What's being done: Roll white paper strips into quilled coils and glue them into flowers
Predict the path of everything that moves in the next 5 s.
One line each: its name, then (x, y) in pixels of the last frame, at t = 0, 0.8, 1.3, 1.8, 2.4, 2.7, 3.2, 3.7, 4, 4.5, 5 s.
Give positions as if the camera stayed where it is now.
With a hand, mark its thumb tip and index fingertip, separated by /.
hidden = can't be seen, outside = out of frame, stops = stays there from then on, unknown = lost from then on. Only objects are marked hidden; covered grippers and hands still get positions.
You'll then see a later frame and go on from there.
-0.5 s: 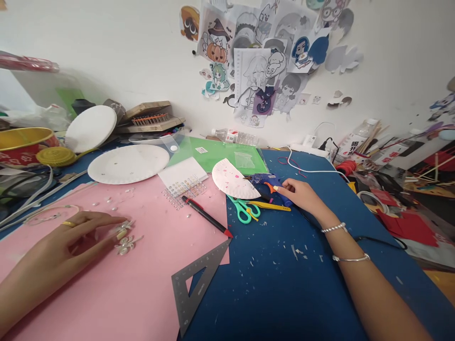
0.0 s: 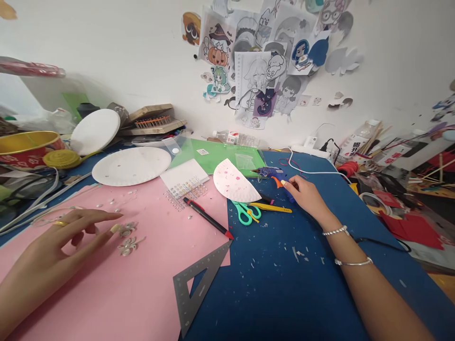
blue hot glue gun: (276, 177) (260, 173) (245, 185) (238, 185) (237, 187) (235, 188) (236, 188) (239, 187) (237, 189) (240, 187) (248, 187)
black pen with red tip: (208, 218) (208, 218) (205, 248) (205, 247) (205, 247) (201, 244) stops
right hand: (284, 182)/(289, 189) (274, 184)/(275, 175) (258, 196)/(259, 183) (249, 197)/(251, 185) (248, 198)/(250, 185) (247, 201)/(246, 186) (248, 202)/(248, 186) (250, 199)/(253, 185) (248, 201)/(250, 186) (252, 198)/(254, 185) (261, 198)/(262, 184)

